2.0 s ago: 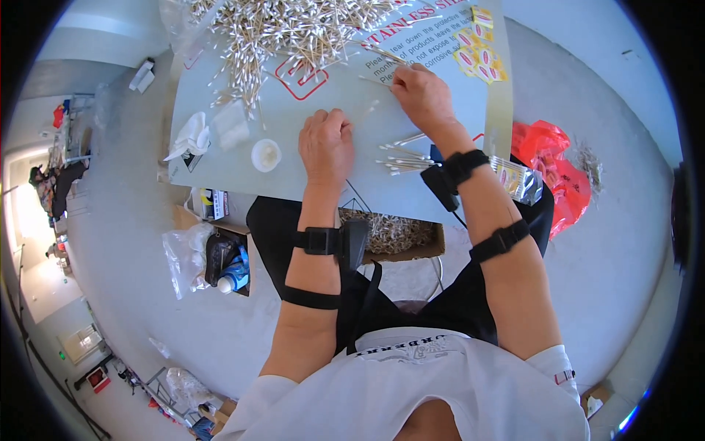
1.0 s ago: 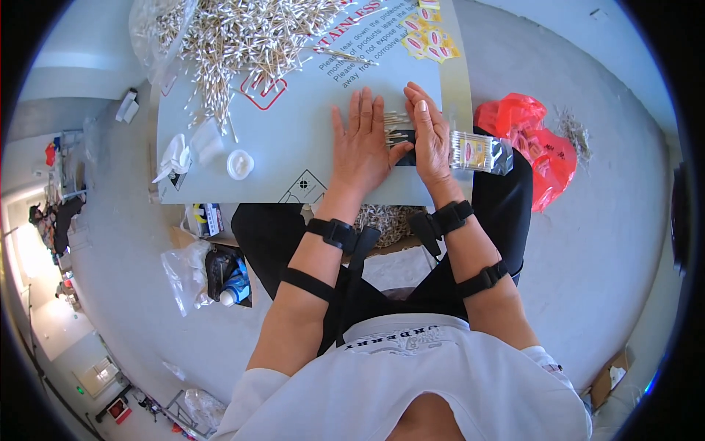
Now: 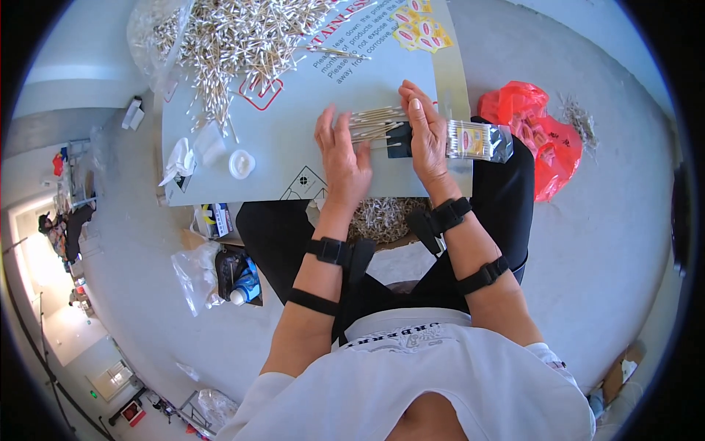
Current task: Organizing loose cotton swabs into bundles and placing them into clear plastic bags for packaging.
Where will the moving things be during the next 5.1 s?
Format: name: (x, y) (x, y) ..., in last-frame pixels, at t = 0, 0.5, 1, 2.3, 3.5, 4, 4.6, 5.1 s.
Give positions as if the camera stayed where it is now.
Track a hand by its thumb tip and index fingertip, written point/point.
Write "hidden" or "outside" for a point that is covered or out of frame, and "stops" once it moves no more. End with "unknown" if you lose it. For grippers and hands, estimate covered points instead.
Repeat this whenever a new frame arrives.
bundle of cotton swabs: (377, 123) (385, 123) (385, 124) (380, 123) (395, 124) (396, 129) (394, 135) (402, 135)
left hand: (365, 141)/(356, 116) (372, 125)/(359, 100) (399, 155)/(372, 110) (385, 154)/(364, 111) (403, 130)/(378, 93) (405, 145)/(383, 104) (395, 129)/(361, 95) (384, 121)/(370, 93)
right hand: (416, 99)/(400, 90) (418, 104)/(413, 92) (408, 141)/(410, 133) (403, 136)/(403, 131) (432, 105)/(421, 90) (432, 106)/(420, 92) (432, 112)/(421, 95) (436, 112)/(426, 93)

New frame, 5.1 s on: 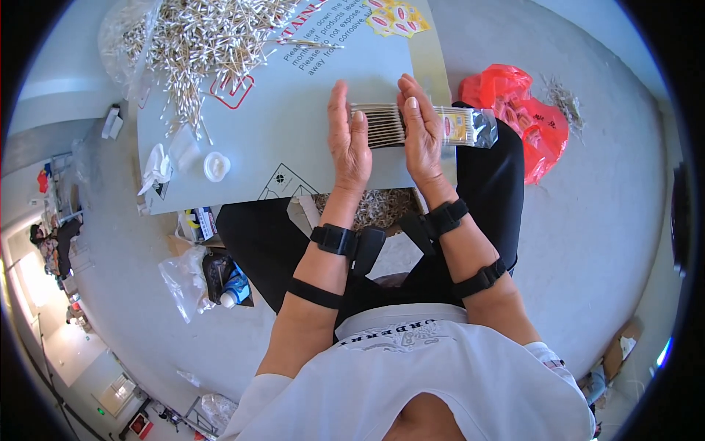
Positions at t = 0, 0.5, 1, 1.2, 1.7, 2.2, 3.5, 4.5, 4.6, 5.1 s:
bundle of cotton swabs: (379, 125) (382, 123) (385, 124) (383, 123) (406, 123) (429, 123) (432, 125) (443, 125) (448, 124) hidden
clear plastic swab bag with yellow label: (463, 127) (463, 127) (463, 127) (441, 130) (438, 130) (447, 128) (494, 131) (505, 129) (511, 129) (513, 128)
left hand: (359, 110)/(343, 83) (393, 144)/(370, 99) stops
right hand: (414, 98)/(403, 79) (416, 117)/(417, 94) (401, 140)/(394, 113) (446, 118)/(451, 86) (452, 123)/(454, 95) (459, 121)/(464, 93) (454, 107)/(451, 108) (441, 124)/(455, 111) (440, 124)/(454, 112) (447, 120)/(450, 112)

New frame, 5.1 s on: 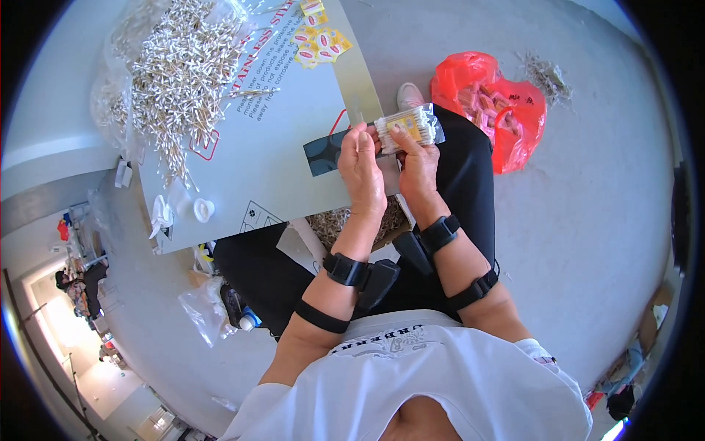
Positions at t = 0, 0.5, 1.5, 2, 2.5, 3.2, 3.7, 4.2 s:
clear plastic swab bag with yellow label: (409, 129) (411, 127) (413, 127) (414, 126) (414, 124) (418, 125) (424, 123) (394, 162)
left hand: (361, 132)/(363, 122) (338, 118)/(361, 117) (345, 121)/(361, 120) (351, 128)/(364, 124) (356, 128)/(368, 123) (350, 113)/(362, 111) (361, 120)/(374, 111) (374, 175)/(390, 158)
right hand: (391, 130)/(397, 121) (386, 135)/(393, 122) (389, 132)/(396, 122) (393, 129)/(398, 120) (391, 130)/(397, 121) (397, 121)/(401, 117) (405, 116)/(408, 113) (391, 139)/(389, 147)

